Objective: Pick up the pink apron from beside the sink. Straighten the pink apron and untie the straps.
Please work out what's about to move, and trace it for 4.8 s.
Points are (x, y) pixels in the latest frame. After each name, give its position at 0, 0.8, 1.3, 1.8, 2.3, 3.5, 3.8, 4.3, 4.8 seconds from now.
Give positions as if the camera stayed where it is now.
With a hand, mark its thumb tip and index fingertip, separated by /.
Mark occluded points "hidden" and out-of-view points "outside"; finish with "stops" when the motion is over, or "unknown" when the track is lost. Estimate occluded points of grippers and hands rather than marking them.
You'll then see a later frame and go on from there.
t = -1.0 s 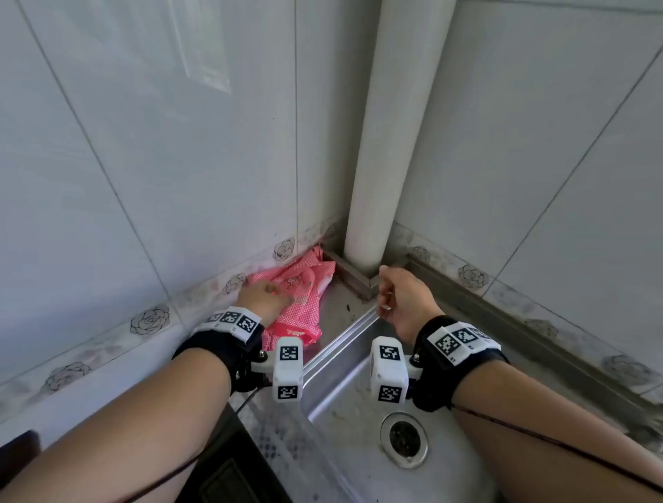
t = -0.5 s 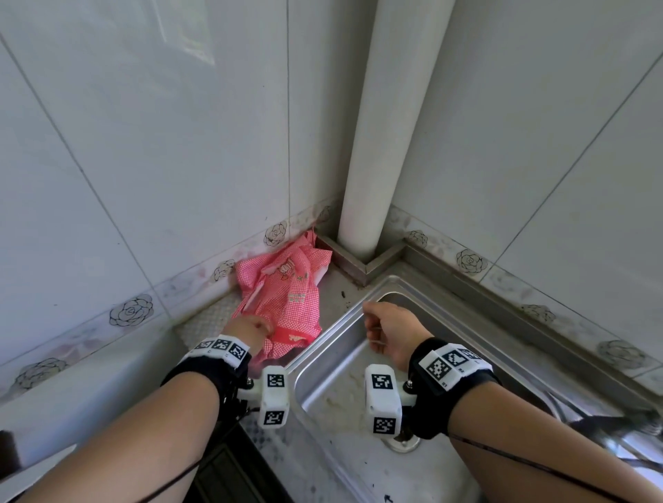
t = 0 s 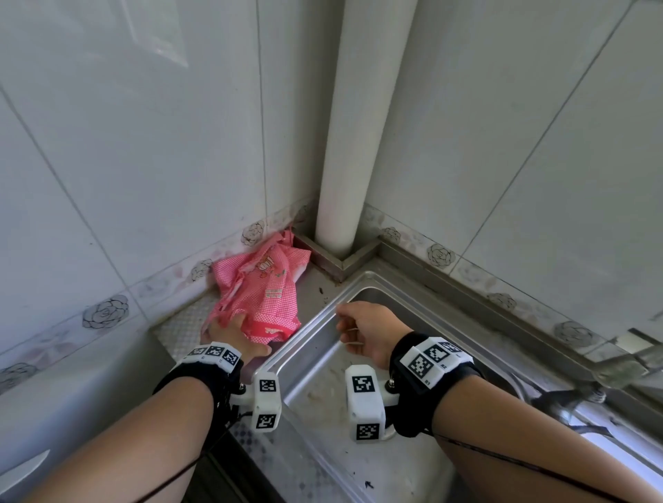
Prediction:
pink checkered apron: (259, 290) (293, 333) (392, 353) (418, 367) (380, 356) outside hidden outside outside
left hand: (268, 348)/(244, 314) (248, 220)/(266, 225) (271, 163)/(287, 191) (306, 116)/(367, 123) (152, 64)/(214, 118) (156, 235)/(225, 234) (19, 89)/(148, 97) outside/(3, 115) outside
right hand: (336, 309)/(336, 313) (310, 311)/(325, 280) (432, 213)/(405, 209) (395, 362)/(365, 341) (569, 147)/(482, 155) (186, 333)/(154, 206) (263, 332)/(265, 350) (309, 131)/(317, 139) (186, 18)/outside

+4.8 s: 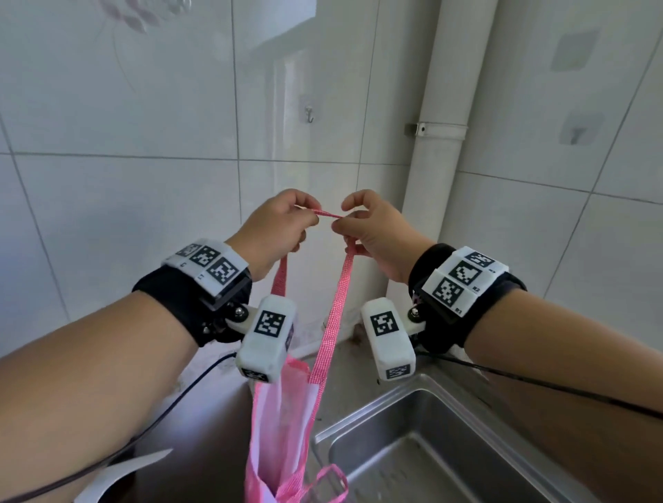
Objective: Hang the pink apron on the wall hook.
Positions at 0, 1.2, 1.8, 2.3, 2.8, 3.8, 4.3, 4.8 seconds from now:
pink checkered apron: (282, 430) (279, 307) (264, 277) (288, 247) (295, 247) (268, 318) (251, 376) (210, 411)
left hand: (313, 217)/(322, 211) (282, 131)/(312, 103) (273, 114)/(266, 94) (286, 111)/(308, 104) (301, 139)/(312, 138) (280, 343)/(271, 324) (248, 368)/(250, 381) (228, 404)/(235, 393)
right hand: (334, 228)/(341, 212) (298, 123)/(302, 125) (293, 108)/(289, 99) (317, 105)/(316, 109) (319, 135)/(318, 140) (267, 304)/(267, 309) (248, 341)/(251, 357) (192, 394)/(179, 428)

